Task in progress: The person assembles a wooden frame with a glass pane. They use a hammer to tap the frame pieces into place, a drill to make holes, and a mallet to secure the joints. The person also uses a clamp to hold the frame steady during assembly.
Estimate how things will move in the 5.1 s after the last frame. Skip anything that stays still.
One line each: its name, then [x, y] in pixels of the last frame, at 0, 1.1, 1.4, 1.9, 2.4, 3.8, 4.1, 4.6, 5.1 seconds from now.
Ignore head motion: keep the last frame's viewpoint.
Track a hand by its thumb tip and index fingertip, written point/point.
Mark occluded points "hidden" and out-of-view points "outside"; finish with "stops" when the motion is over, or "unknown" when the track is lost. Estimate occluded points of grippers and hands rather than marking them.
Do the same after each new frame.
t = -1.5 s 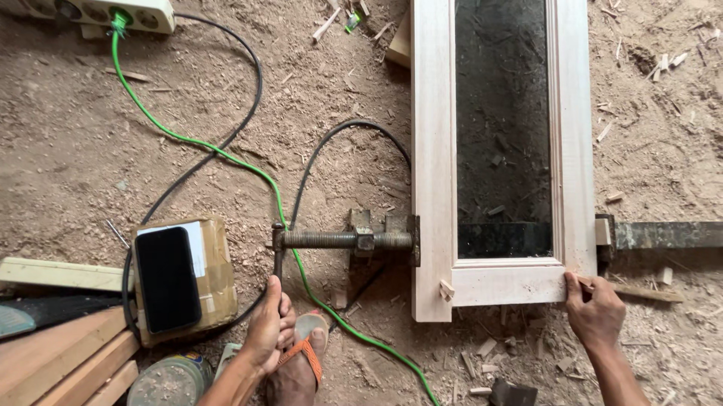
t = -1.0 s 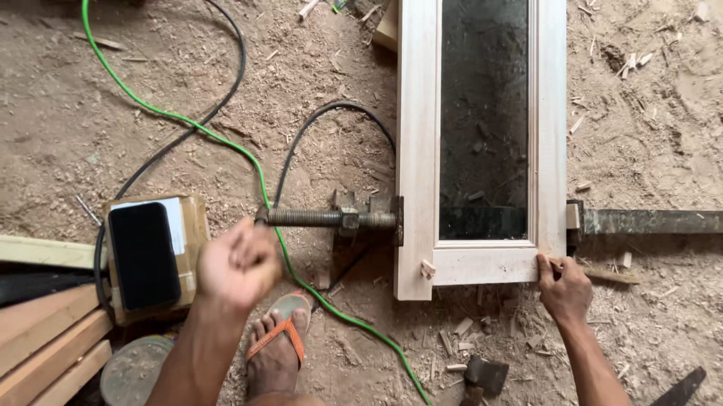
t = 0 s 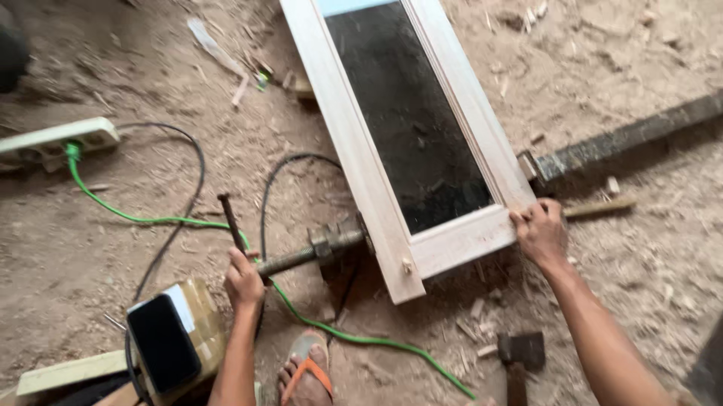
left hand: [234, 248]/[256, 254] [234, 253]/[269, 269] [245, 282]/[252, 299] [248, 248]/[239, 255] [257, 305]/[280, 312] [250, 317]/[271, 333] [216, 251]/[241, 266] [257, 230]/[260, 240] [350, 275]/[328, 225]

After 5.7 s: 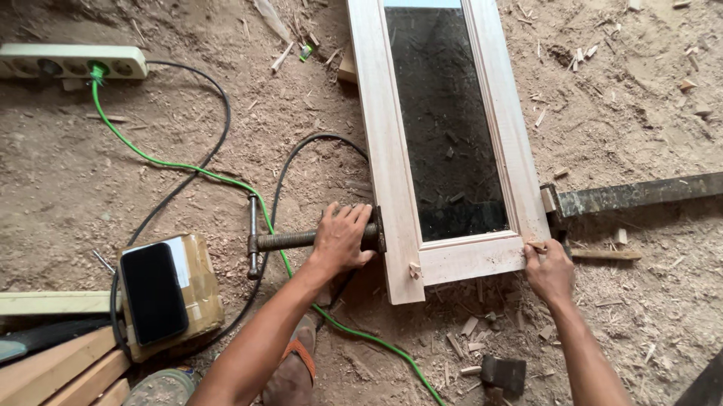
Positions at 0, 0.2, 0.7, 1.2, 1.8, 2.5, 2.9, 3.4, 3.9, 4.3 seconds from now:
wooden frame with glass pane: [445, 126] [445, 126] [438, 135] [419, 150] [434, 160] [444, 139] [470, 138] [523, 132] [541, 119] [530, 116]
small wooden spacer block: [548, 200] [548, 200] [548, 200] [566, 228] [588, 261] hidden hidden hidden hidden hidden
left hand: [373, 257]/[364, 204] [368, 258]/[365, 203] [357, 261]/[361, 215] [385, 317]/[373, 300] [398, 296]/[402, 294] [415, 290]/[421, 280] [489, 304]/[459, 242] [646, 289]/[580, 158] [671, 303]/[616, 289] [683, 312]/[639, 303]
right hand: [527, 248]/[535, 253] [527, 249]/[534, 251] [541, 266]/[545, 260] [550, 226]/[552, 199] [577, 273]/[600, 263] [536, 250]/[532, 250] [537, 249]/[525, 243] [489, 257]/[476, 261] [474, 314]/[462, 322] [443, 382]/[436, 397]

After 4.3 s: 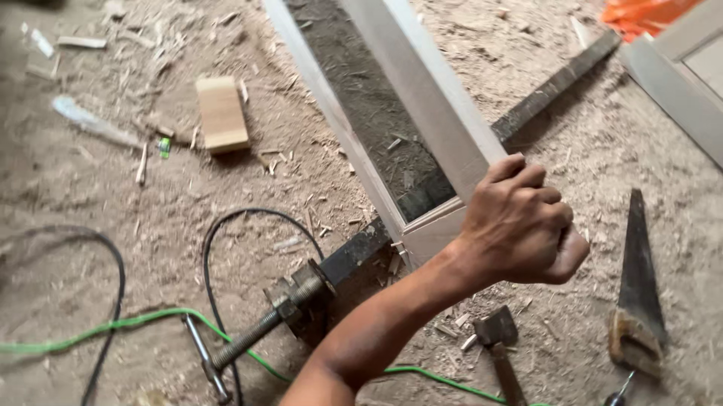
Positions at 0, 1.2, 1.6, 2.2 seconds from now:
wooden frame with glass pane: [378, 124] [429, 162] [408, 142] [391, 125]
handsaw with wooden handle: [639, 291] [665, 298] hidden hidden
left hand: [569, 229]/[540, 234] [525, 202]/[513, 191] unknown
right hand: [454, 361]/[456, 376] [602, 354]/[612, 340] [509, 252]/[507, 230] unknown

